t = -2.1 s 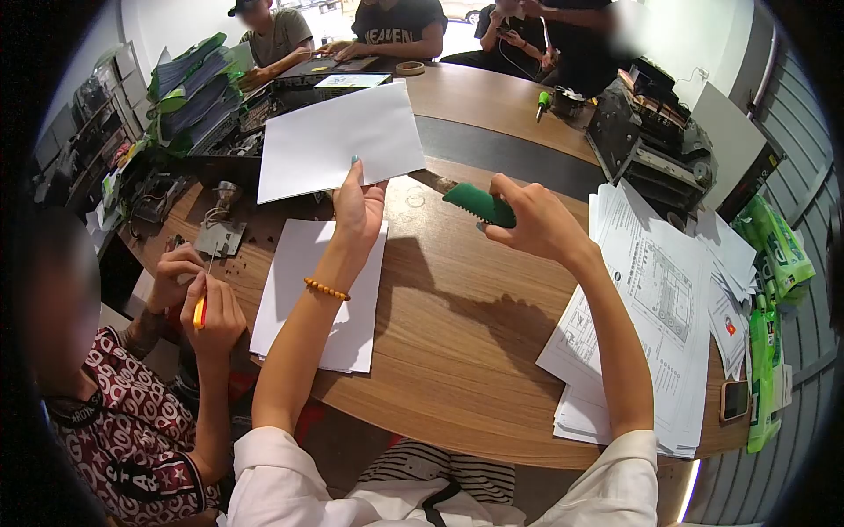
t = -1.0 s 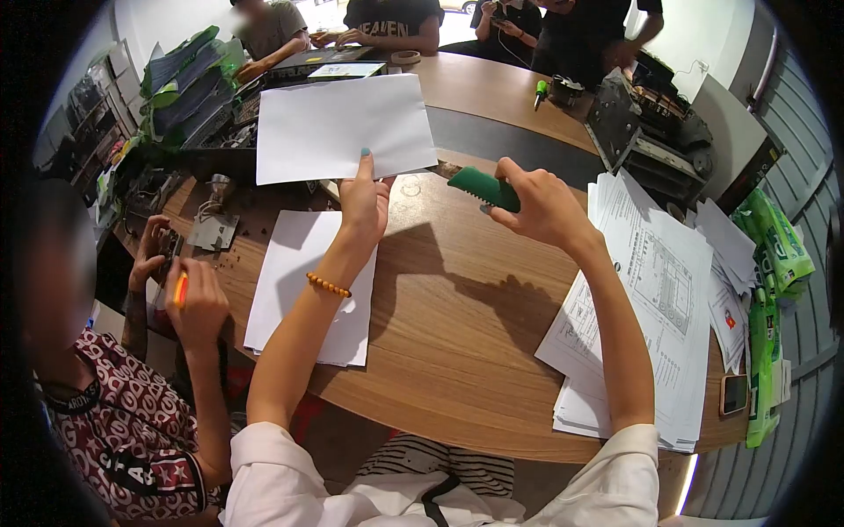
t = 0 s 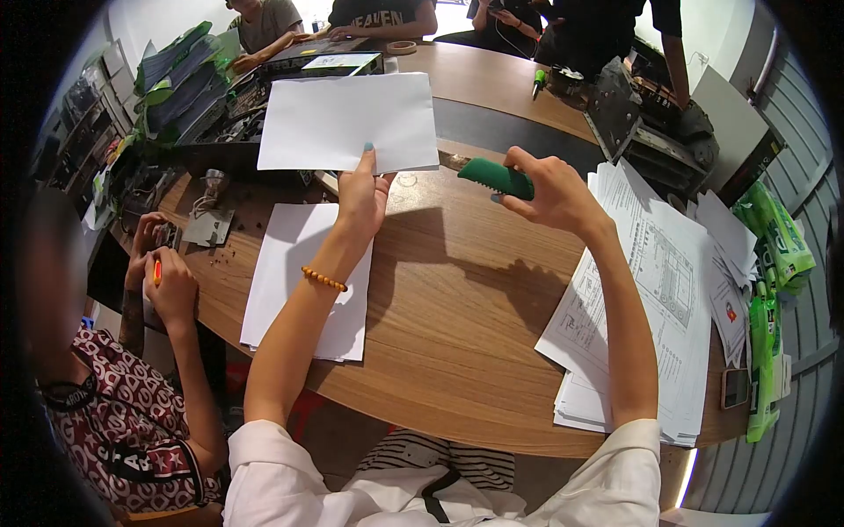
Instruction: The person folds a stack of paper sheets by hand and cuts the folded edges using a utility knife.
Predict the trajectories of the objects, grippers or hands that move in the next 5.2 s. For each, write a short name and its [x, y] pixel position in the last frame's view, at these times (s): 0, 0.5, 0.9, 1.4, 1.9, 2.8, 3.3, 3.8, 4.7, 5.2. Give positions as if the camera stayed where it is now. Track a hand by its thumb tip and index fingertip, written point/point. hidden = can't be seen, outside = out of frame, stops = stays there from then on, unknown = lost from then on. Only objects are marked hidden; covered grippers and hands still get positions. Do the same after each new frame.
green utility knife: [496, 177] [491, 176] [517, 156] [517, 159] [515, 171] [575, 241] [574, 235] [575, 236] [576, 235] [571, 230]
folded white paper stack: [348, 123] [348, 127] [343, 130] [353, 131] [423, 185] [435, 204] stops
left hand: [371, 143]/[375, 140] [370, 147]/[375, 144] [365, 147]/[372, 145] [366, 148]/[374, 143] [437, 195]/[453, 194] [477, 200]/[464, 169] stops
right hand: [501, 198]/[512, 172] [495, 197]/[510, 174] [520, 184]/[533, 164] [519, 185]/[530, 165] [498, 181]/[505, 181] [584, 263]/[585, 246] [592, 264]/[588, 238] [593, 263]/[588, 236] [593, 264]/[590, 237] [586, 256]/[583, 229]

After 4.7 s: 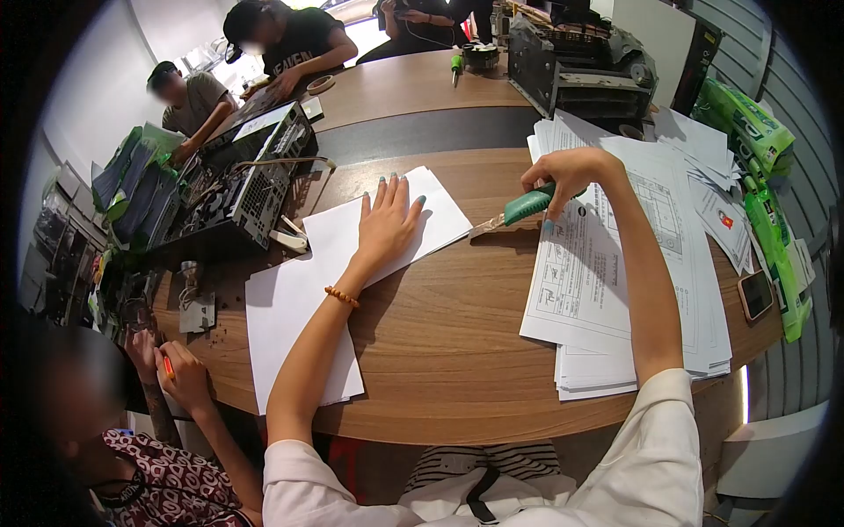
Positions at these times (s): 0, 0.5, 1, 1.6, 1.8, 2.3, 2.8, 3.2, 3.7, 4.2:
green utility knife: [527, 204] [520, 201] [499, 193] [493, 193] [502, 187] [490, 185] [482, 182] stops
right hand: [555, 227]/[543, 201] [544, 222]/[532, 195] [506, 214]/[504, 187] [494, 208]/[501, 186] [498, 204]/[504, 181] [492, 198]/[495, 177] [480, 194]/[477, 172] stops

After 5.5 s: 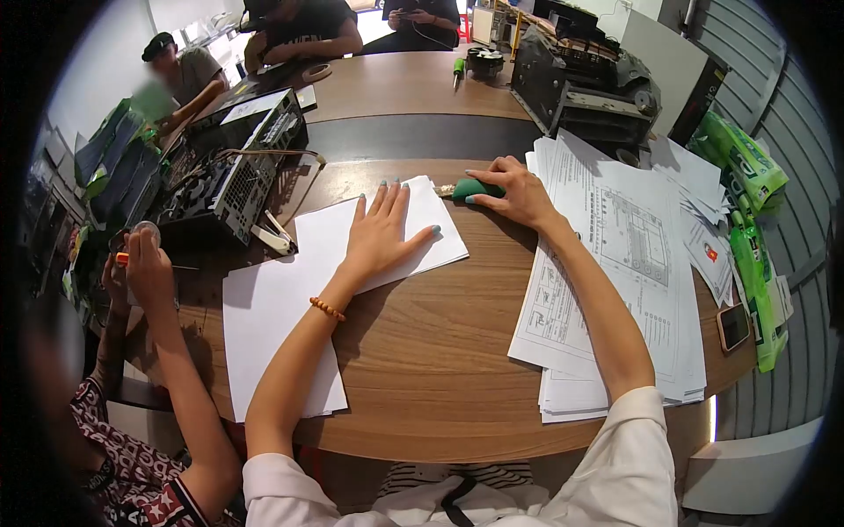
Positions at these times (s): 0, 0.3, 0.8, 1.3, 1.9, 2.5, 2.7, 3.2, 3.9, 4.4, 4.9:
green utility knife: [475, 190] [476, 186] [465, 189] [489, 150] [535, 274] [523, 272] [519, 271] [516, 260] [502, 247] [496, 236] [491, 230]
right hand: [472, 200]/[470, 174] [472, 197]/[472, 172] [464, 195]/[466, 170] [485, 162]/[493, 143] [533, 288]/[538, 259] [522, 283]/[528, 253] [518, 281]/[524, 253] [517, 274]/[522, 242] [505, 259]/[514, 229] [496, 244]/[506, 218] [489, 239]/[499, 215]

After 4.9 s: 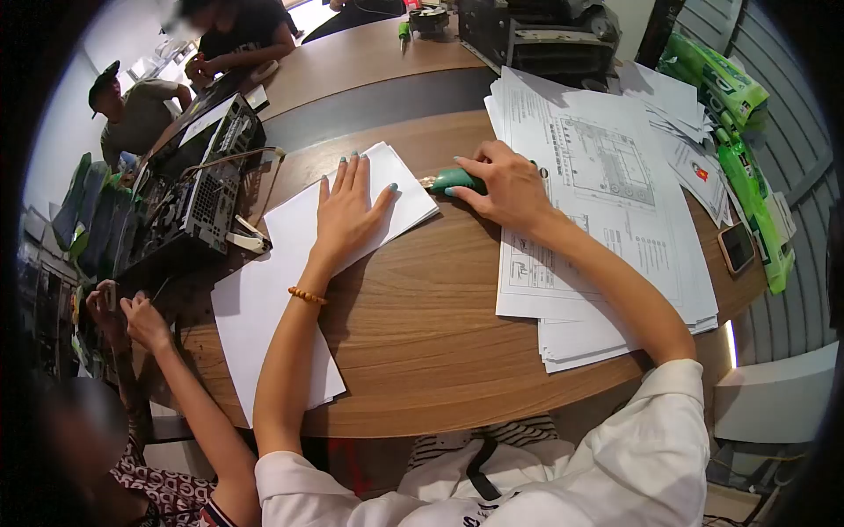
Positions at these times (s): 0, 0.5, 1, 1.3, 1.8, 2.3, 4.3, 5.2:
green utility knife: [456, 182] [454, 177] [438, 160] [438, 157] [433, 148] [417, 142] [432, 135] [432, 135]
folded white paper stack: [350, 211] [349, 210] [350, 208] [348, 209] [348, 210] [348, 211] [226, 309] [264, 348]
right hand: [456, 191]/[462, 164] [453, 188]/[459, 162] [436, 170]/[442, 143] [433, 167]/[440, 143] [431, 156]/[438, 131] [411, 151]/[427, 138] [260, 347]/[224, 345] [287, 436]/[241, 399]

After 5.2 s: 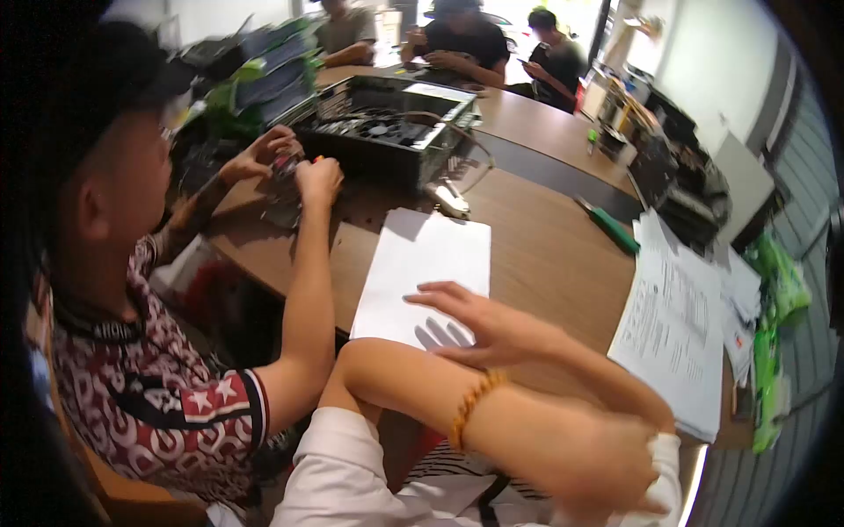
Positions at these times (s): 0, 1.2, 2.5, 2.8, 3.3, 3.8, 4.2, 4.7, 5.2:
large printed paper sheets: [673, 323] [682, 251] [582, 269] [590, 264] [588, 264] [562, 218] [574, 207] [608, 192] [623, 151]
left hand: [617, 508]/[668, 468] [571, 235]/[575, 254] [544, 216]/[540, 215] [557, 201]/[554, 205] [558, 210]/[553, 205] [517, 176]/[513, 169] [518, 171]/[511, 155] [644, 147]/[640, 128] [612, 96]/[607, 105]
right hand: [440, 352]/[421, 297] [685, 337]/[688, 319] [583, 210]/[592, 186] [606, 201]/[608, 189] [608, 196]/[614, 189] [666, 196]/[648, 196] [667, 188]/[659, 185] [690, 177]/[687, 167] [696, 168]/[701, 151]

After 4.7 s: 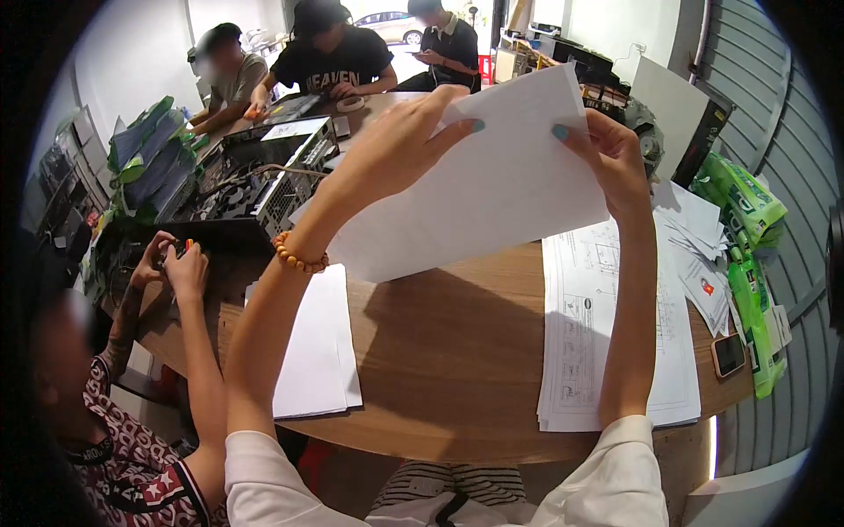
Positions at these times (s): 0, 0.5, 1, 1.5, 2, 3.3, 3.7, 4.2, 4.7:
large printed paper sheets: [475, 182] [481, 128] [471, 147] [465, 151] [454, 160] [448, 177] [426, 256] [430, 281] [435, 287]
left hand: [465, 123]/[461, 97] [391, 80]/[399, 92] [388, 126]/[398, 115] [379, 130]/[396, 127] [368, 140]/[383, 158] [359, 123]/[379, 140] [364, 219]/[362, 234] [372, 237]/[368, 243] [373, 236]/[370, 240]
right hand: [558, 135]/[555, 121] [556, 121]/[574, 91] [514, 149]/[527, 121] [509, 151]/[521, 130] [497, 159]/[509, 140] [503, 154]/[510, 143] [483, 220]/[482, 226] [448, 245]/[461, 214] [447, 293]/[458, 257]

